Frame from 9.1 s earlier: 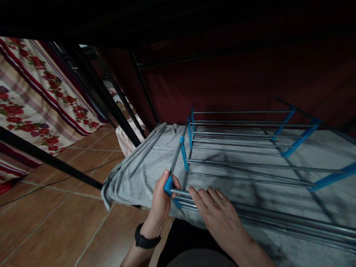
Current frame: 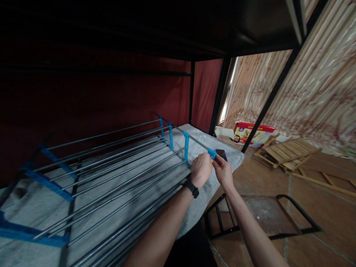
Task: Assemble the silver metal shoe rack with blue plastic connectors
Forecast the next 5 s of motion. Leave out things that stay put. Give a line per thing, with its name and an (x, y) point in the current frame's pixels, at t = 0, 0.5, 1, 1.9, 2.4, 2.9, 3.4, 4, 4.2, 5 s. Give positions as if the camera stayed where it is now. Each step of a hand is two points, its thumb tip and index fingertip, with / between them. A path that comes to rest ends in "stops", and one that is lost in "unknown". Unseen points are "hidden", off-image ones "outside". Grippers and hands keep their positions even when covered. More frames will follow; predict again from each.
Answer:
silver metal shoe rack with blue connectors: (125, 180) (126, 180) (125, 182) (129, 182) (125, 186) (106, 198) (112, 196) (109, 197) stops
left hand: (211, 161)/(210, 162) (211, 161)/(210, 163) (210, 161)/(210, 164) (209, 161)/(210, 162) (210, 170)/(210, 161) outside outside outside outside outside

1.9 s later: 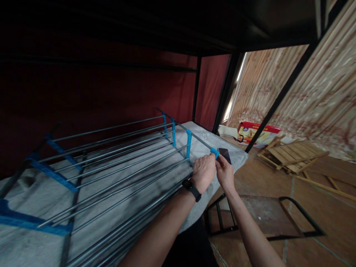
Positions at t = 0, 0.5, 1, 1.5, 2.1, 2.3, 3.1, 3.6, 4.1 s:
silver metal shoe rack with blue connectors: (131, 177) (127, 180) (108, 192) (115, 189) (112, 191) (109, 192) (111, 191) (111, 193) (113, 192)
left hand: (212, 159)/(213, 161) (214, 169)/(214, 160) outside outside outside outside outside outside outside
right hand: (215, 161)/(214, 154) (217, 165)/(219, 155) outside outside outside outside outside outside outside

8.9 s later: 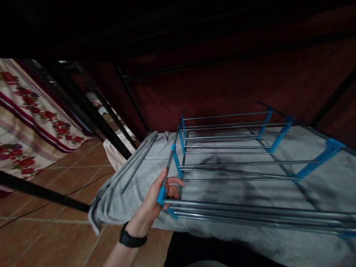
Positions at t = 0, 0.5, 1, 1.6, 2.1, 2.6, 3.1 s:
silver metal rod: (236, 173) (236, 173) (236, 173) (236, 173) (236, 173) (232, 168) (230, 168)
left hand: (168, 169)/(183, 186) (169, 170)/(182, 190) (163, 166)/(178, 177) (164, 163)/(173, 168) (178, 171)/(175, 165) (183, 167)/(179, 163) (182, 166)/(180, 164)

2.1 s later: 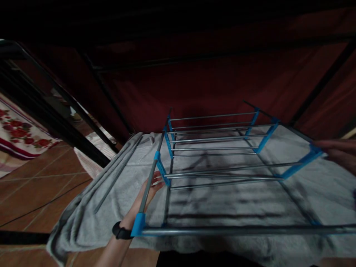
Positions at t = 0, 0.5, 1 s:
left hand: (164, 181)/(162, 173) (170, 176)/(167, 170) (169, 174)/(167, 172)

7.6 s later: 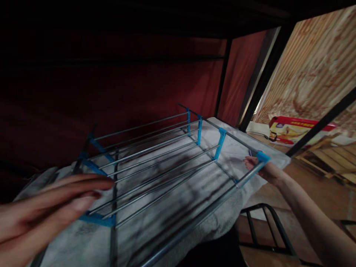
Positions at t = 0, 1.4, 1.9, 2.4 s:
silver metal shoe rack with blue connectors: (170, 174) (167, 165) stops
right hand: (251, 162)/(248, 159) (217, 156)/(215, 156) (217, 156)/(214, 157) (216, 157)/(212, 157)

